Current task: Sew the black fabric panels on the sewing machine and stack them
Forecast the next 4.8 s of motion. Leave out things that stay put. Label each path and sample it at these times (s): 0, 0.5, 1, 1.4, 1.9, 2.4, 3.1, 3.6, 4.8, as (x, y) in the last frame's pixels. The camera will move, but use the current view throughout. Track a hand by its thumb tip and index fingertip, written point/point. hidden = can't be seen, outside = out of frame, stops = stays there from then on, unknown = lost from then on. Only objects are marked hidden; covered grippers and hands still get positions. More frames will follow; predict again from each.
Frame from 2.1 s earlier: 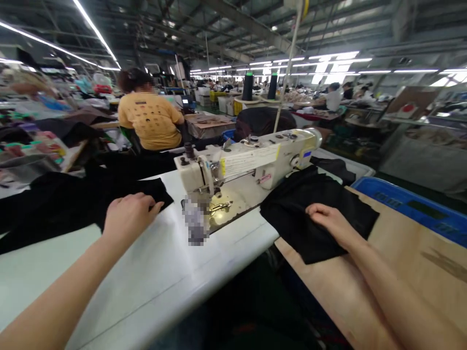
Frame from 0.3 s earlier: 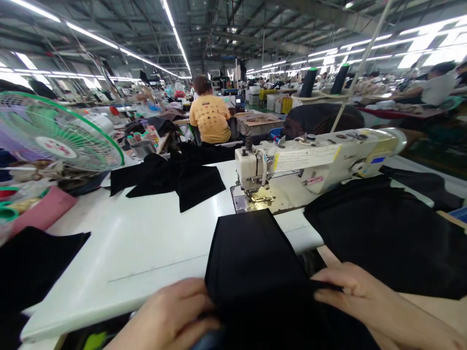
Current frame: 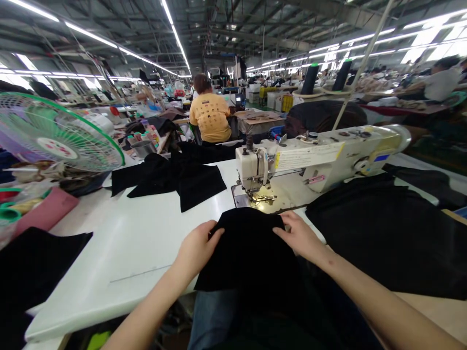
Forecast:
black fabric panel: (248, 251) (245, 246) (243, 249) (239, 250) (240, 247) (253, 244) (226, 251) (233, 237) (228, 197)
left hand: (222, 231)/(217, 240) (224, 224)/(225, 220) (215, 219)/(219, 219) (213, 219)/(210, 220) (210, 218)/(201, 221) (209, 219)/(197, 224) (235, 200)/(236, 199) (244, 201)/(243, 198) (247, 221)/(259, 219)
right hand: (275, 228)/(277, 232) (273, 224)/(281, 226) (281, 220)/(282, 218) (284, 217)/(286, 213) (282, 218)/(285, 215) (284, 215)/(287, 215) (269, 262)/(261, 266) (276, 254)/(268, 259) (264, 219)/(254, 218)

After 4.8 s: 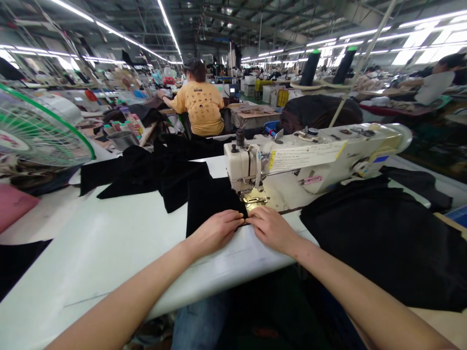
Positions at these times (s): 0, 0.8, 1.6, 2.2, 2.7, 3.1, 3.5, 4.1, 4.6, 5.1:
black fabric panel: (213, 202) (201, 188) (193, 193) stops
black fabric panel: hidden (371, 226) (390, 242) (292, 245) (263, 277) (244, 298) (234, 249) (243, 261) stops
left hand: (236, 228)/(250, 225) (221, 200)/(212, 182) (245, 218)/(242, 217) (264, 209)/(257, 214) unknown
right hand: (255, 225)/(245, 224) (324, 239)/(319, 231) (401, 232)/(397, 229) (337, 246)/(319, 231) unknown

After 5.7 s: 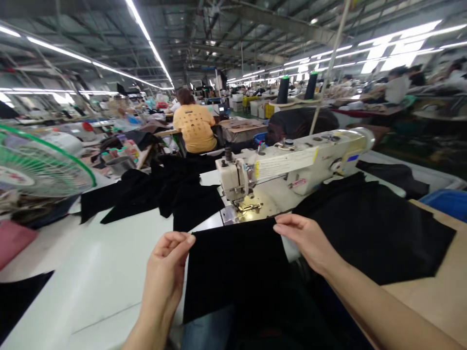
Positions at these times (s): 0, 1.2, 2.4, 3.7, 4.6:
black fabric panel: (196, 207) (196, 207) (196, 207) (182, 178) hidden
black fabric panel: (235, 264) (219, 279) (215, 228) (185, 182) (200, 185)
left hand: (197, 237)/(184, 241) (229, 221)/(229, 220) (244, 261)/(256, 252) (193, 195)/(192, 197) (272, 250)/(274, 215)
right hand: (274, 226)/(276, 224) (270, 278)/(263, 286) (262, 254)/(247, 250) (287, 255)/(278, 246) (372, 240)/(376, 245)

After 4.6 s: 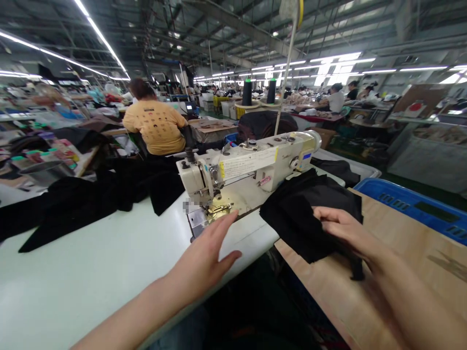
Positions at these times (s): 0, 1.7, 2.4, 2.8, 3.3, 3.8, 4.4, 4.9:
black fabric panel: (314, 219) (211, 300) (210, 258) (205, 270) (205, 271) (205, 271) (210, 262) (207, 263)
right hand: (318, 227)/(321, 230) (263, 290)/(258, 297) (231, 229)/(234, 228) (236, 235)/(239, 225) (243, 223)/(245, 217) (240, 225)/(244, 216) (245, 218)/(248, 210) (242, 217)/(246, 216)

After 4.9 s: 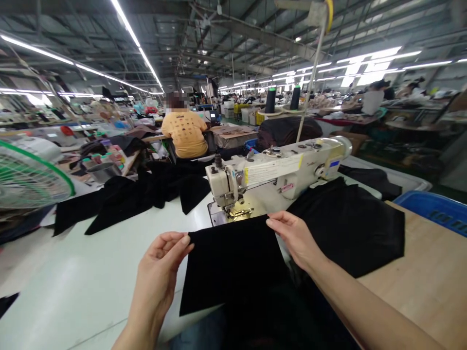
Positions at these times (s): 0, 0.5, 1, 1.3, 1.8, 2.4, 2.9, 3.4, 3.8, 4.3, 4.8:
black fabric panel: (232, 262) (191, 276) (204, 280) (205, 267) (206, 261) (199, 224) (193, 207) (179, 213) (183, 215) stops
black fabric panel: (350, 224) (350, 224) (350, 224) (350, 224) (350, 224) (350, 224) (350, 224) (350, 224) (350, 224) (338, 221) (335, 247)
left hand: (193, 239)/(181, 237) (171, 221)/(160, 227) (221, 225)/(219, 226) (222, 220)/(221, 216) (224, 220)/(222, 215) (228, 249)/(237, 243) (222, 223)/(228, 220) (201, 226)/(194, 207) (206, 213)/(205, 211) (216, 211)/(210, 205) (307, 272)/(291, 210)
right hand: (266, 221)/(269, 221) (250, 273)/(251, 276) (256, 281)/(248, 290) (255, 277)/(247, 284) (255, 276)/(244, 278) (243, 246)/(233, 245) (236, 228)/(230, 226) (310, 238)/(312, 233) (317, 241)/(319, 244) (332, 246)/(331, 250) (338, 252)/(334, 255)

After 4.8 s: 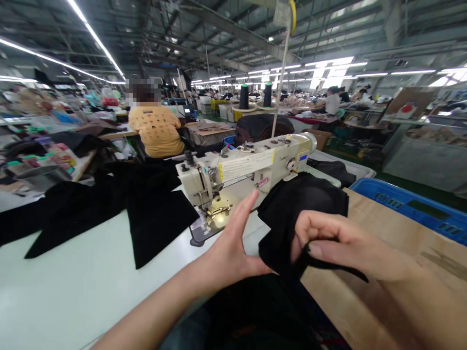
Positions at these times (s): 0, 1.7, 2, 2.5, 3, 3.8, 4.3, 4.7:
black fabric panel: (299, 233) (178, 326) (202, 269) (193, 272) (171, 284) (169, 277) (190, 271) (149, 295)
left hand: (276, 261)/(261, 204) outside (179, 245)/(175, 250) (175, 252)/(175, 244) (154, 246)/(160, 247) (150, 244)/(143, 247) (147, 257)/(132, 260) (165, 222)/(161, 223)
right hand: (299, 237)/(297, 241) (262, 290)/(262, 298) (237, 232)/(242, 234) (235, 232)/(236, 228) (242, 224)/(242, 220) (240, 224)/(243, 220) (236, 223)/(242, 223) (228, 279)/(228, 282)

